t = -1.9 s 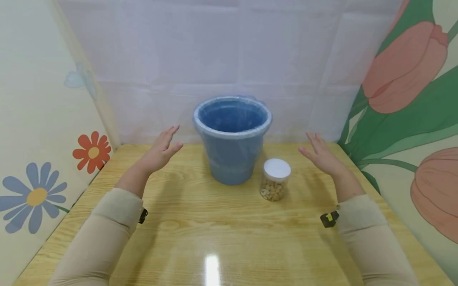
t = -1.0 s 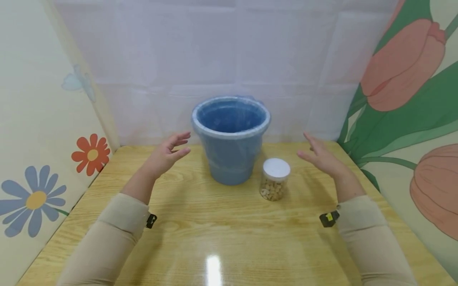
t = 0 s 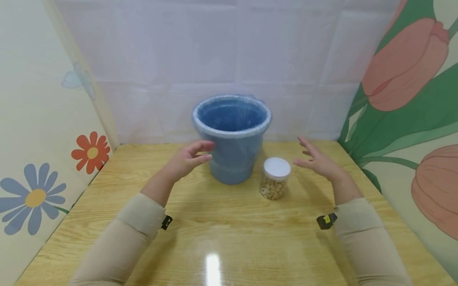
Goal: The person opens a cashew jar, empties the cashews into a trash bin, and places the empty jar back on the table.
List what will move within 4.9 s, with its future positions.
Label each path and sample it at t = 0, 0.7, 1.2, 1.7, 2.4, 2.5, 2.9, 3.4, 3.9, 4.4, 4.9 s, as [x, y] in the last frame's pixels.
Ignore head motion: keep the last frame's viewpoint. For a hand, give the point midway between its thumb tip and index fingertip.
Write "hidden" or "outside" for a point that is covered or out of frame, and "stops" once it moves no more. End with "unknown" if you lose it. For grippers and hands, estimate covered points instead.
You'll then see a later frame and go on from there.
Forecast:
left hand: [205, 151] [223, 156] [236, 160] [249, 171] [257, 172] [258, 171] [262, 172] [263, 176] [263, 176] [265, 174] [267, 170]
right hand: [289, 147] [288, 150] [286, 156] [286, 160] [273, 173] [272, 174] [270, 176] [269, 179] [269, 178] [270, 175] [272, 172]

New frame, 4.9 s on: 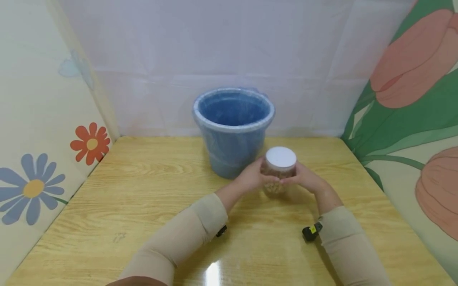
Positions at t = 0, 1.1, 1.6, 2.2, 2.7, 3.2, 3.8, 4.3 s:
clear plastic cashew jar: [277, 173] [274, 166] [273, 167] stops
white round jar lid: [281, 157] [277, 150] [275, 153] stops
left hand: [268, 166] [262, 161] [261, 164] [262, 161] [257, 153] [258, 147] [262, 149] [265, 152]

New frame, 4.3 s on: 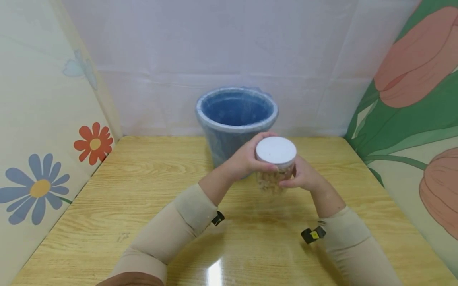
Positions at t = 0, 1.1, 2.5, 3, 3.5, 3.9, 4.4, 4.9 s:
left hand: [269, 151] [271, 149] [270, 150] [268, 149] [267, 148] [265, 147] [262, 144] [264, 148]

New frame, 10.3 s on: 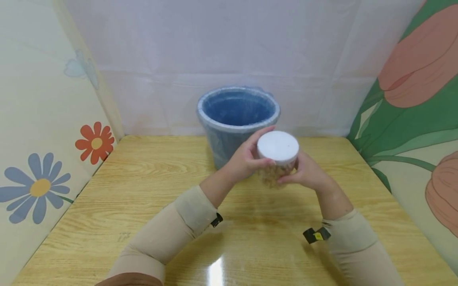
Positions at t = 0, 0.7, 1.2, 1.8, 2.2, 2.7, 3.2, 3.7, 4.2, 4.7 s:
white round jar lid: [278, 146] [278, 149] [278, 154] [280, 145] [281, 141] [286, 140] [281, 150] [280, 145] [278, 139] [282, 141]

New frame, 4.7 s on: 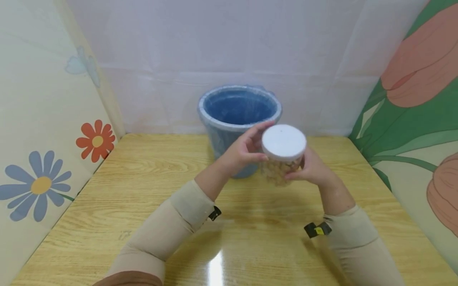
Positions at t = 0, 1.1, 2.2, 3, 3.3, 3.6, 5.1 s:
clear plastic cashew jar: [282, 159] [278, 162] [277, 157] [276, 167] [276, 163] [275, 159] [275, 164]
white round jar lid: [284, 141] [279, 143] [277, 139] [276, 148] [276, 144] [276, 141] [275, 145]

